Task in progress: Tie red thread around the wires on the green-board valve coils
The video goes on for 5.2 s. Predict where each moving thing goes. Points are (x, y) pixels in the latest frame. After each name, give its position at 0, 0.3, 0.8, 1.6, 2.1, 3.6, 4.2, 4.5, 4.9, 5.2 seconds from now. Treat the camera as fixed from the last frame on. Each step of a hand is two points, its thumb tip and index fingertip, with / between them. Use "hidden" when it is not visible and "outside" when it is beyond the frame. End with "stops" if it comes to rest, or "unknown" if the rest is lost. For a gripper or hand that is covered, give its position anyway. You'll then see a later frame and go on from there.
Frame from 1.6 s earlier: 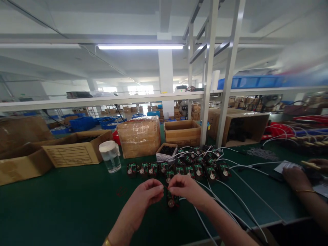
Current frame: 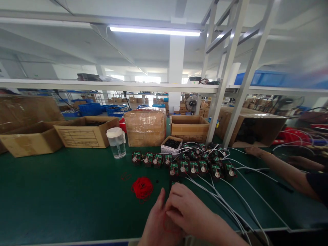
thin red thread loop: (168, 223) (176, 206) (176, 214) (177, 218) (178, 216) (178, 194) (175, 190) (176, 190) (179, 210) (175, 215)
left hand: (168, 189)/(185, 194) (170, 207)/(172, 208) (169, 221)/(167, 212) unknown
right hand: (170, 212)/(169, 215) (184, 204)/(184, 208) (186, 207)/(186, 211) (186, 212)/(186, 215) (186, 206)/(185, 210) (185, 191)/(183, 192) (181, 186)/(180, 187) (182, 188)/(181, 189) (186, 198)/(176, 179) (181, 201)/(171, 183)

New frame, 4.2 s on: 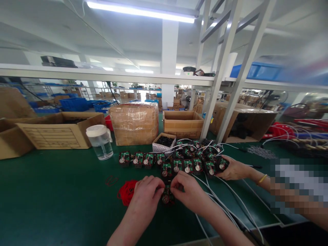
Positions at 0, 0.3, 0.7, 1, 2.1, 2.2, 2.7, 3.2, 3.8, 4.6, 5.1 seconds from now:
thin red thread loop: (168, 195) (169, 195) (171, 220) (166, 226) hidden hidden (173, 207) (170, 199) (171, 198) (174, 195) (175, 193)
left hand: (160, 189)/(163, 192) (161, 190)/(165, 195) (163, 218)/(167, 222) (159, 223)/(168, 224) (169, 233)/(176, 237) (170, 232)/(176, 236) (168, 209)/(170, 212) (163, 197)/(167, 200) (164, 195)/(168, 198) (165, 192)/(169, 196) (165, 189)/(171, 193)
right hand: (174, 190)/(173, 192) (175, 192)/(174, 194) (179, 203)/(169, 183) (174, 207)/(162, 188) (173, 208)/(164, 187) (174, 208)/(165, 188) (176, 211)/(173, 208) (174, 204)/(176, 205) (175, 201)/(174, 202) (181, 196)/(180, 197) (182, 195)/(180, 195)

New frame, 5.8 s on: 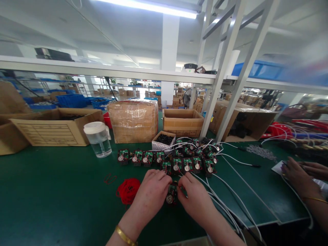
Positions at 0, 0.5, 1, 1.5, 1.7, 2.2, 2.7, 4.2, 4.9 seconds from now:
thin red thread loop: (174, 189) (174, 184) (168, 187) (166, 189) (166, 188) (166, 187) (169, 187) (170, 186) (167, 188)
left hand: (167, 184)/(170, 188) (166, 184)/(171, 183) (162, 190)/(166, 191) stops
right hand: (183, 188)/(180, 190) (182, 187)/(179, 186) (177, 188)/(170, 188) (170, 191)/(168, 189) (170, 189)/(169, 189) (171, 188)/(168, 190) (176, 186)/(172, 189) (179, 188)/(175, 187) (173, 190)/(169, 190)

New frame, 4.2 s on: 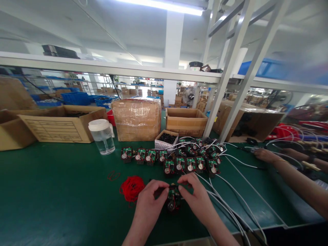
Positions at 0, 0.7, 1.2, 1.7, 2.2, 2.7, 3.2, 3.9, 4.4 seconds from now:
right hand: (182, 187)/(179, 186) (176, 189)/(173, 189) (180, 192)/(177, 191) (177, 192)/(176, 195) (174, 187)/(174, 190) (179, 195)/(176, 193) (181, 188)/(181, 190) (182, 186)/(179, 187) (178, 188)/(177, 188)

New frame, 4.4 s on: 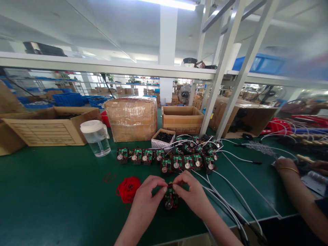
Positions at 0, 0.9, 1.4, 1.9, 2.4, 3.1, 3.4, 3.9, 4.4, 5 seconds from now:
thin red thread loop: (170, 185) (170, 185) (170, 201) (169, 228) (171, 233) (174, 241) (173, 228) (174, 208) (175, 211) (172, 207)
left hand: (165, 188)/(167, 189) (165, 187)/(169, 188) (167, 199)/(169, 203) unknown
right hand: (176, 186)/(175, 187) (176, 188)/(173, 186) (174, 202)/(172, 199) (179, 235)/(175, 233) (188, 240)/(178, 232) (184, 240)/(179, 241) (180, 240)/(175, 228) (179, 216)/(174, 205) (178, 213)/(177, 201) (177, 207)/(175, 211)

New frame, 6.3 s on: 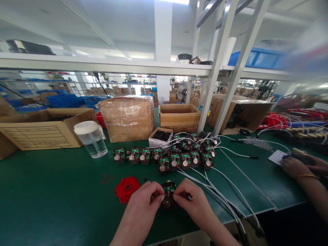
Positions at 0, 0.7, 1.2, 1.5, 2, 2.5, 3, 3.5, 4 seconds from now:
thin red thread loop: (169, 197) (168, 189) (168, 188) (168, 187) (166, 185) stops
left hand: (161, 196)/(164, 200) (161, 188)/(164, 192) (160, 189)/(163, 189) (160, 189)/(163, 189) (161, 188)/(162, 188) (160, 185)/(162, 186) (162, 186)/(163, 187) stops
right hand: (175, 196)/(176, 200) (174, 190)/(173, 190) (175, 189)/(174, 188) (176, 188)/(175, 190) (174, 188)/(171, 187) (174, 186)/(172, 186) stops

